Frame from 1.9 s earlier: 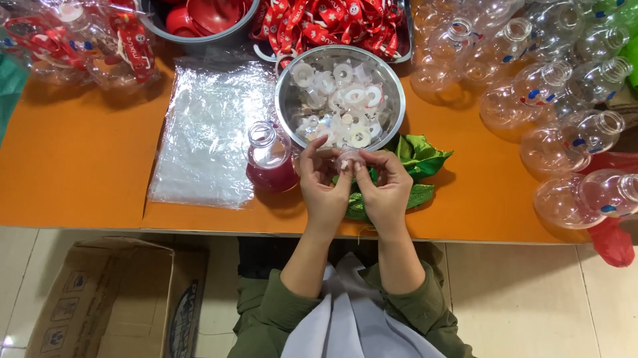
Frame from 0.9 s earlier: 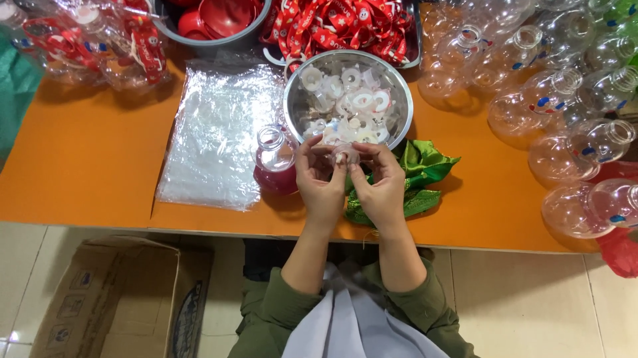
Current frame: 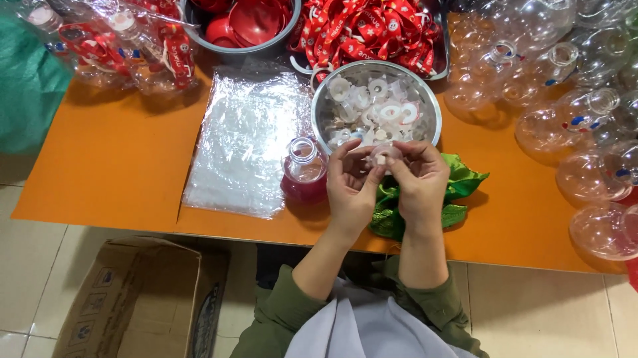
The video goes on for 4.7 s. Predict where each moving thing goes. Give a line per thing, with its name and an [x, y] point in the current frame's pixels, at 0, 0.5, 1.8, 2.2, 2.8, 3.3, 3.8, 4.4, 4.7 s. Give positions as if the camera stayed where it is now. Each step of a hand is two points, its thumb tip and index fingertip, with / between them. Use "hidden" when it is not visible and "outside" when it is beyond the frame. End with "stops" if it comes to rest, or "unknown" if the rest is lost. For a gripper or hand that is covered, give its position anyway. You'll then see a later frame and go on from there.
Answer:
translucent white bottle cap: [384, 158] [382, 157] [372, 141] [378, 139] [377, 145] [382, 147] stops
left hand: [382, 165]/[356, 137] [381, 165]/[349, 137] [371, 149]/[357, 125] [374, 143]/[356, 121] [375, 150]/[359, 126] [387, 152]/[364, 124] [385, 152]/[368, 125] [388, 148]/[365, 128] [386, 151]/[362, 132]
right hand: [389, 157]/[401, 146] [384, 151]/[393, 144] [378, 141]/[382, 133] [382, 142]/[388, 128] [383, 144]/[388, 133] [390, 148]/[395, 138] stops

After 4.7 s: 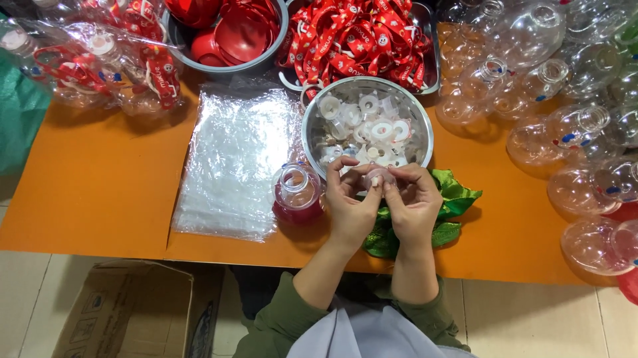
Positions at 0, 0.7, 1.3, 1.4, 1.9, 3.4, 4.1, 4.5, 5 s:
translucent white bottle cap: [379, 179] [391, 179] [389, 183] [388, 184] [389, 180] [393, 167] [385, 172] stops
left hand: [381, 180]/[357, 161] [387, 184]/[366, 155] [387, 187]/[376, 164] [389, 190]/[378, 166] [388, 184]/[379, 164] [391, 172]/[386, 153] [385, 171]/[363, 147] stops
right hand: [384, 179]/[391, 170] [394, 177]/[403, 161] [396, 179]/[402, 172] [395, 179]/[403, 173] [396, 178]/[401, 169] [400, 166]/[407, 162] [390, 170]/[400, 168] [392, 169]/[398, 168] [390, 171]/[400, 155]

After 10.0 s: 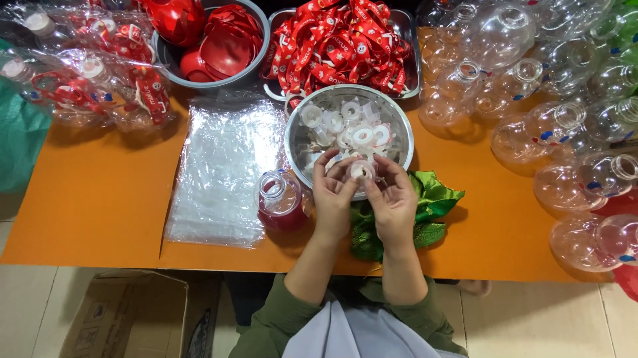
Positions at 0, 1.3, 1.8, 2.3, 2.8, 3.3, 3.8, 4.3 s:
translucent white bottle cap: [361, 173] [359, 213] [355, 178] [359, 187] [356, 188] [357, 189] [361, 190] [361, 185]
left hand: [359, 179]/[336, 151] [351, 205]/[341, 183] [351, 188]/[343, 186] [359, 194]/[351, 186] [353, 194]/[348, 181] [349, 196]/[348, 186] [357, 195]/[353, 183] [357, 191]/[353, 181]
right hand: [363, 181]/[375, 156] [366, 208]/[372, 204] [382, 184]/[384, 176] [361, 190]/[360, 189] [357, 192]/[357, 190] [357, 195]/[372, 173] [362, 192]/[369, 169] [361, 185]/[368, 171]

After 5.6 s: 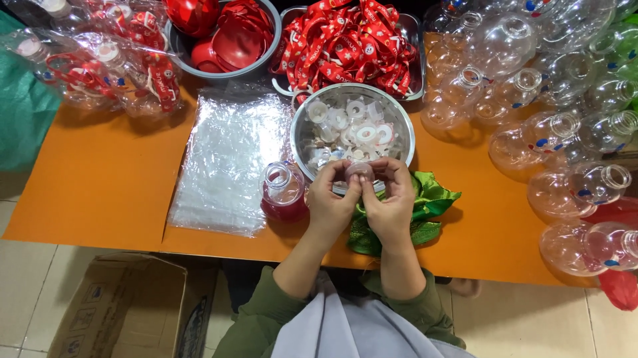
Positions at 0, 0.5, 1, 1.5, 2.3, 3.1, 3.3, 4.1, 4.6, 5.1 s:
translucent white bottle cap: [360, 174] [347, 183] [343, 189] [343, 187] [344, 184] [290, 170] [275, 175] [280, 172] stops
left hand: [356, 177]/[351, 166] [348, 183]/[342, 170] [346, 189]/[338, 177] [342, 188]/[337, 175] [311, 190]/[311, 170] [299, 187]/[280, 159] [299, 186]/[283, 162] [298, 186]/[277, 159] [295, 191]/[280, 161] [302, 191]/[281, 163]
right hand: [362, 176]/[372, 162] [364, 189]/[366, 172] [355, 197]/[355, 182] [356, 196]/[355, 183] [356, 192]/[353, 184] [284, 185]/[274, 150] [278, 186]/[263, 159] [268, 191]/[285, 159] [287, 188]/[271, 150] [277, 191]/[275, 158]

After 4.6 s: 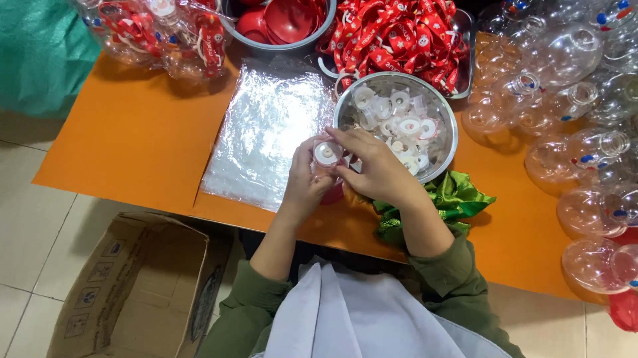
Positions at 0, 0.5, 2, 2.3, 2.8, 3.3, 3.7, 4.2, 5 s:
translucent white bottle cap: [327, 153] [326, 156] [327, 155] [327, 155] [297, 147] [315, 126] [314, 124] [281, 119] [311, 132]
clear snowman bottle with red trim: [329, 172] [328, 174] [329, 173] [329, 174] [317, 175] [336, 167] [333, 163] [310, 163] [316, 168]
left hand: [335, 173]/[324, 141] [342, 174]/[323, 143] [341, 169]/[322, 140] [342, 171]/[324, 140] [312, 161]/[307, 141] [314, 146]/[319, 116] [324, 150]/[307, 126] [271, 139]/[274, 120] [293, 131]/[305, 130]
right hand: [334, 168]/[326, 127] [322, 170]/[323, 137] [320, 171]/[344, 118] [319, 165]/[345, 130] [337, 171]/[355, 128] [329, 207]/[353, 146] [310, 204]/[359, 150] [309, 205]/[349, 154] [313, 198]/[340, 170]

